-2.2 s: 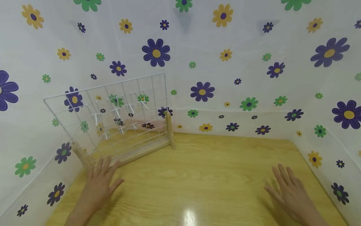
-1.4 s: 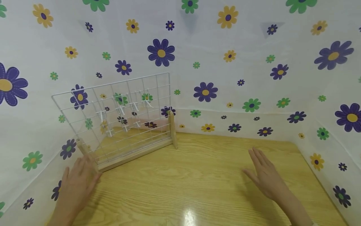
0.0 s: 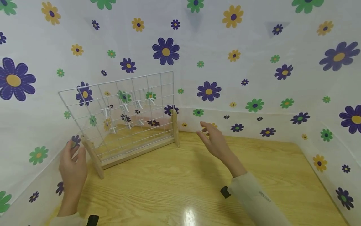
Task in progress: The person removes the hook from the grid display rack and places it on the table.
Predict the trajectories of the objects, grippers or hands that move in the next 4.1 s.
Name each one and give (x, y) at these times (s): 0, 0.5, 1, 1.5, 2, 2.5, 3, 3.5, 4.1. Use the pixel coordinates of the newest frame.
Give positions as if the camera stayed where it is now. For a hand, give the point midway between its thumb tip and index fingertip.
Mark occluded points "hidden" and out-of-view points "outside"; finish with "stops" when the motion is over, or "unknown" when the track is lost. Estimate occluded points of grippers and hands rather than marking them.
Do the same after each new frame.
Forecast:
white wire grid rack with wooden base: (127, 118) (127, 118) (127, 118) (127, 118) (128, 117) (128, 118) (130, 120) (134, 120) (146, 120)
white metal hook: (151, 99) (151, 99) (151, 99) (151, 99) (151, 99) (152, 101) (154, 102) (159, 105) (171, 107)
white metal hook: (139, 102) (139, 102) (139, 102) (139, 102) (139, 102) (139, 103) (141, 105) (146, 107) (157, 108)
left hand: (80, 142) (80, 139) (84, 136) (85, 135) (85, 135) (85, 135) (87, 134) (92, 133) (104, 132)
right hand: (199, 126) (190, 118) (182, 114) (177, 110) (174, 110) (175, 111) (178, 114) (183, 116) (194, 120)

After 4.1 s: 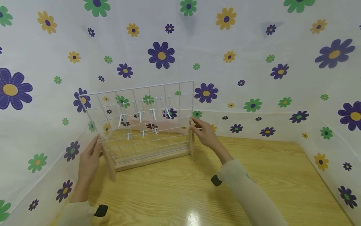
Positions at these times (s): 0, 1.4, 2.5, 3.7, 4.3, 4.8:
white wire grid rack with wooden base: (144, 124) (181, 121) (204, 118) (217, 117) stops
white metal hook: (168, 110) (204, 109) (227, 108) (242, 106) stops
white metal hook: (155, 112) (191, 110) (214, 108) (229, 106) stops
left hand: (102, 137) (139, 127) (160, 122) (173, 118) stops
right hand: (192, 122) (224, 124) (244, 124) (256, 123) (257, 123) (260, 123)

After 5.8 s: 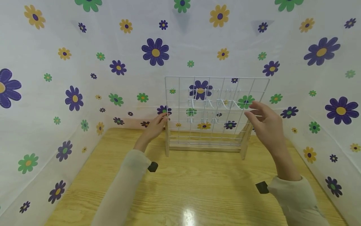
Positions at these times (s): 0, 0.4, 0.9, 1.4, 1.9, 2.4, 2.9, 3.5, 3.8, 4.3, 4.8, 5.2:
white metal hook: (235, 102) (235, 102) (235, 103) (235, 102) (239, 97) (247, 94) (259, 107) (265, 121) (265, 130) (262, 143) (258, 151) (257, 158)
right hand: (247, 107) (239, 109) (237, 107) (239, 102) (243, 97) (250, 95) (264, 105) (273, 120) (273, 130) (268, 143) (264, 151) (261, 157)

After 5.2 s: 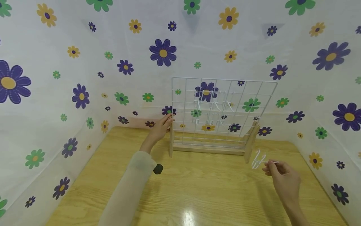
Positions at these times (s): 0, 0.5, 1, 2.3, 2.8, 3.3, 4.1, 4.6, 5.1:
white metal hook: (262, 161) (257, 169) (254, 172) (253, 176) (251, 176) stops
right hand: (266, 161) (261, 168) (258, 170) (259, 183) (255, 188) (252, 190) (252, 190) (252, 190) (254, 185)

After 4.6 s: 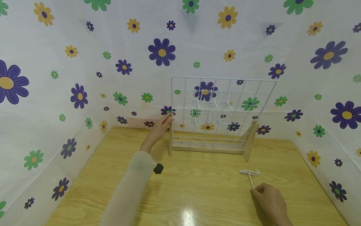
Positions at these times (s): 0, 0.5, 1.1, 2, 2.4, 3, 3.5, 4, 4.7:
white metal hook: (227, 103) (227, 103) (227, 103) (227, 103) (227, 103) (228, 104) (227, 102) (228, 99) (232, 95)
right hand: (252, 189) (253, 183) (250, 157) (238, 122) (233, 113) (229, 108) (228, 103) (230, 98) (237, 95)

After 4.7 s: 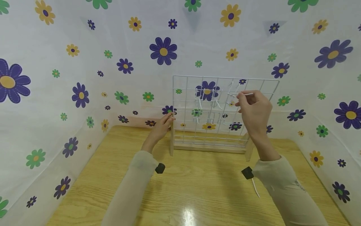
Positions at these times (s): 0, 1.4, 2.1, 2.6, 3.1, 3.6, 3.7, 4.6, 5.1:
white metal hook: (234, 95) (252, 119) (254, 136) (248, 147) (241, 157) (234, 165) (233, 165) (229, 171) (229, 173)
right hand: (240, 94) (257, 119) (258, 136) (252, 148) (244, 158) (236, 163) (235, 164) (234, 170) (234, 176)

